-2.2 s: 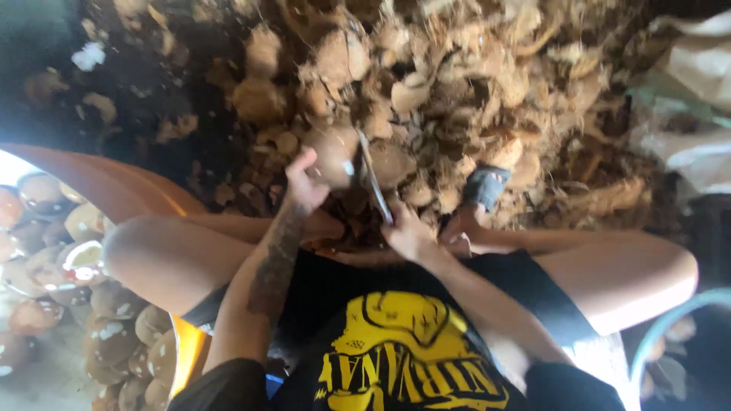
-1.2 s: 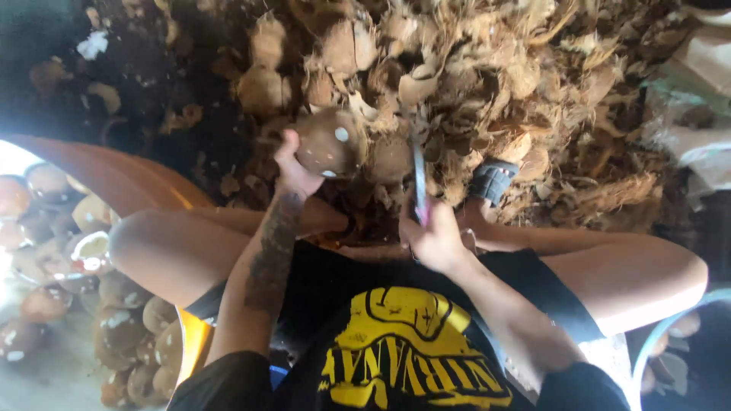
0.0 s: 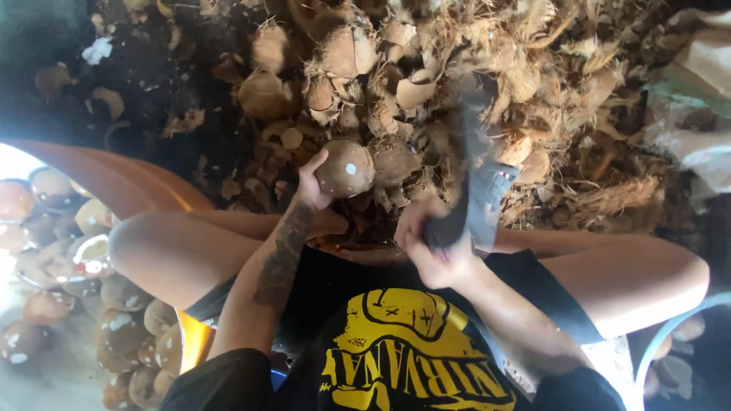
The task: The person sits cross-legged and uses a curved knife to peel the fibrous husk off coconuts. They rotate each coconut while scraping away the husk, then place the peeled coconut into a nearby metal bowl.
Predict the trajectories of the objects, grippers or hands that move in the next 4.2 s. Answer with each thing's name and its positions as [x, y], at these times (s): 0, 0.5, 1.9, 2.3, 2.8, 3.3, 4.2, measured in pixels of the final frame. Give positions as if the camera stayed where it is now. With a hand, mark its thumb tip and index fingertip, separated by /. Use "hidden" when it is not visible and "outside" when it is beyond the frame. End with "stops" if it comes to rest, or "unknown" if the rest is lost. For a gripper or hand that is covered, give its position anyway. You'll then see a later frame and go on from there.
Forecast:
curved knife: [468, 177] [415, 189] [386, 185] [377, 194] [432, 215] [388, 206] [373, 185]
smooth brown coconut with white spots: [344, 169] [335, 157] [337, 166] [334, 158] [333, 159] [324, 150] [335, 163]
left hand: [327, 147]/[343, 146] [299, 138]/[325, 131] [310, 141]/[327, 142] [308, 136]/[327, 135] [304, 139]/[325, 142] [291, 125]/[323, 123] [317, 139]/[328, 132]
right hand: [401, 232]/[408, 244] [404, 233]/[407, 238] [383, 227]/[379, 236] [391, 230]/[393, 225] [383, 237]/[390, 234] [389, 257]/[393, 262] [380, 237]/[387, 233]

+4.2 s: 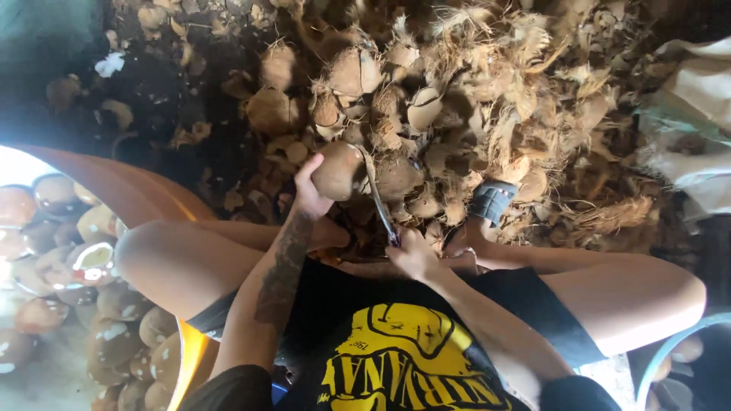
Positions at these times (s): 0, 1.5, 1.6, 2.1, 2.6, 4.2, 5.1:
curved knife: [376, 194] [410, 120] [412, 119] [411, 132] hidden hidden [414, 124]
smooth brown coconut with white spots: [339, 171] [340, 163] [336, 160] [337, 159] hidden [152, 329] [152, 329]
left hand: [322, 148]/[333, 142] [309, 137]/[335, 138] [305, 136]/[330, 136] [306, 138]/[334, 132] [111, 133]/[142, 103] [46, 227]/[49, 200] [280, 135]/[289, 145]
right hand: [381, 246]/[388, 242] [422, 148]/[423, 144] [427, 146]/[426, 147] [471, 137]/[466, 110] [142, 153]/[168, 123] [142, 110]/[161, 96] [408, 177]/[434, 153]

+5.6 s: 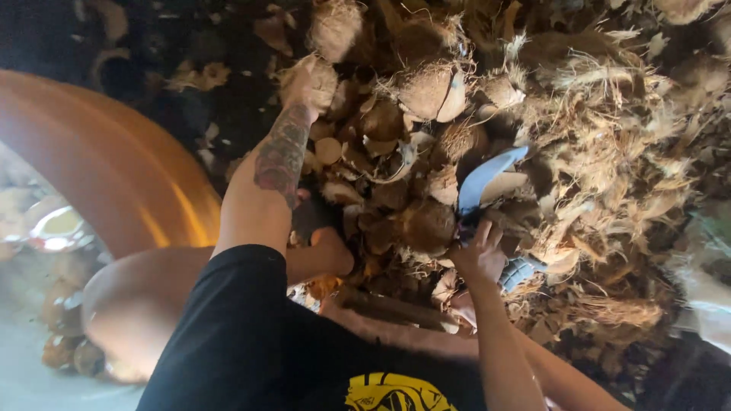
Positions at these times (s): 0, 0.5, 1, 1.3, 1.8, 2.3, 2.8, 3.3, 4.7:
curved knife: [475, 188] [475, 188] [494, 198] [506, 266] [524, 314] outside outside outside [493, 168]
coconut with fibrous husk: [311, 83] [299, 92] [383, 158] [449, 262] [402, 221] [383, 225] [392, 238] [389, 212] [398, 252]
left hand: [312, 57]/[308, 80] [295, 78]/[290, 92] [370, 149]/[362, 99] [447, 258]/[456, 184] [363, 186]/[389, 174] [357, 196]/[371, 180] [377, 209]/[374, 181] [354, 194]/[363, 172] [372, 212]/[405, 198]
right hand: [456, 247]/[488, 221] [468, 247]/[479, 234] [437, 226]/[457, 212] [455, 261]/[460, 237] [427, 319]/[443, 322] outside outside outside [458, 211]/[490, 195]

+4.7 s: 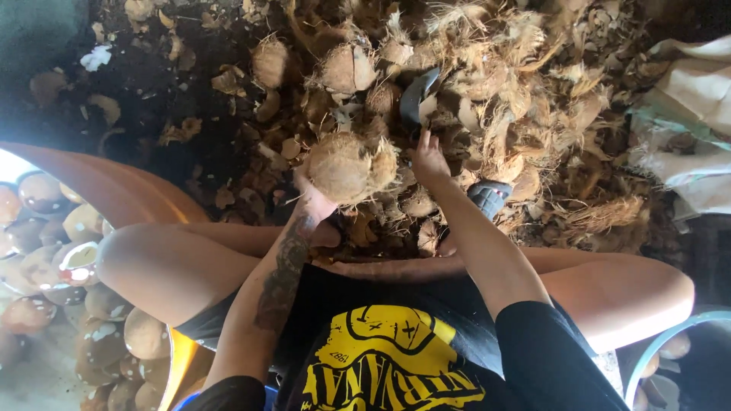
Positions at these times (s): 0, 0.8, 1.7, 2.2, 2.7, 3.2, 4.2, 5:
coconut with fibrous husk: [343, 167] [364, 186] [375, 189] [373, 200] [387, 211] [383, 211] [381, 179] [314, 151]
left hand: [313, 142]/[343, 135] [352, 151]/[380, 152] [361, 184]/[370, 161] [357, 167]/[380, 174] [371, 204]/[386, 176] [387, 194]/[394, 172] [365, 154]/[362, 165] [273, 136]/[298, 113]
right hand: [406, 153]/[428, 132] [463, 118]/[431, 159] [668, 130]/[634, 109] [409, 151]/[390, 183] [565, 172]/[553, 126] [383, 205]/[397, 204] [398, 184]/[397, 185] [490, 124]/[504, 119]

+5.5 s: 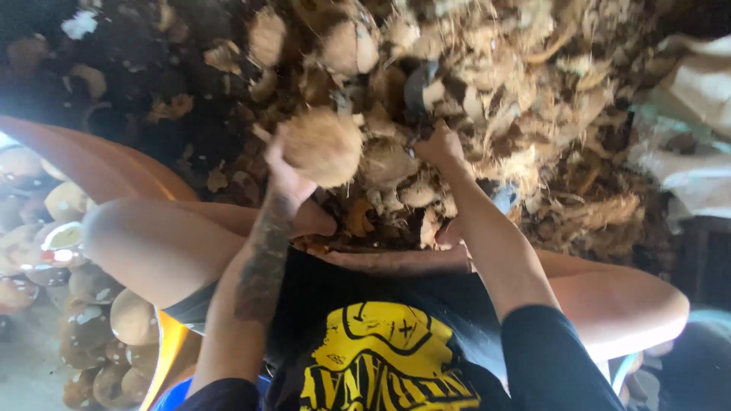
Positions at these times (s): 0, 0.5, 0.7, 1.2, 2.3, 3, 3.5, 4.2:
curved knife: [418, 97] [532, 175] [408, 218] [458, 307] [472, 217] [361, 191] [509, 248] [508, 314]
coconut with fibrous husk: [323, 147] [324, 159] [325, 155] [329, 156] [329, 159] stops
left hand: [283, 122]/[308, 112] [287, 135]/[321, 132] [286, 138]/[320, 135] [295, 136]/[320, 134] [299, 133]/[323, 134] [321, 142]/[324, 136] [302, 139]/[320, 134] [303, 141]/[316, 139]
right hand: [421, 148]/[430, 133] [419, 243]/[424, 246] [379, 246]/[382, 251] [379, 257]/[380, 257] [390, 266]/[391, 263] [384, 244]/[388, 246] [400, 269]/[397, 282] [393, 256]/[397, 259]

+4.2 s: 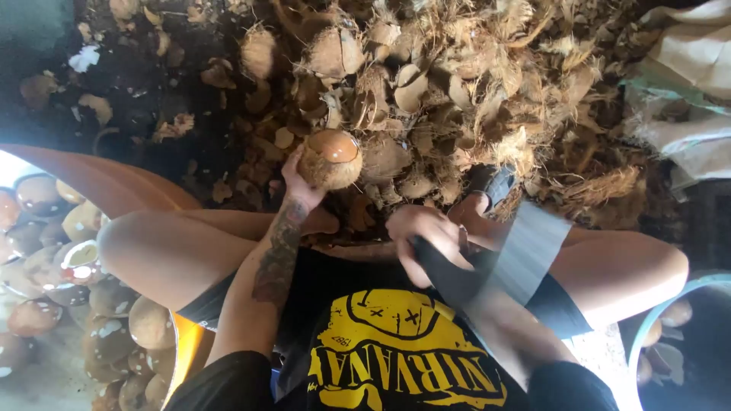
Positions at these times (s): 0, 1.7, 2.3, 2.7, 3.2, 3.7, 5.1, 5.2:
curved knife: [503, 280] [368, 187] [375, 192] [509, 282] [479, 221] [464, 184] [393, 216] [380, 193]
coconut with fibrous husk: [331, 160] [327, 159] [326, 156] [326, 156] [325, 156] [327, 165] [333, 172] [334, 175]
left hand: [300, 141]/[312, 140] [303, 135]/[319, 141] [294, 134]/[313, 132] [297, 141]/[310, 142] [296, 143]/[312, 143] [286, 145]/[325, 140] [315, 141]/[328, 147] [316, 140]/[328, 144]
right hand: [392, 239]/[395, 242] [417, 210]/[396, 215] [387, 239]/[394, 241] [410, 227]/[399, 239] [387, 222]/[388, 221] [390, 243]/[393, 246] [403, 237]/[398, 241] [398, 244]/[399, 242]

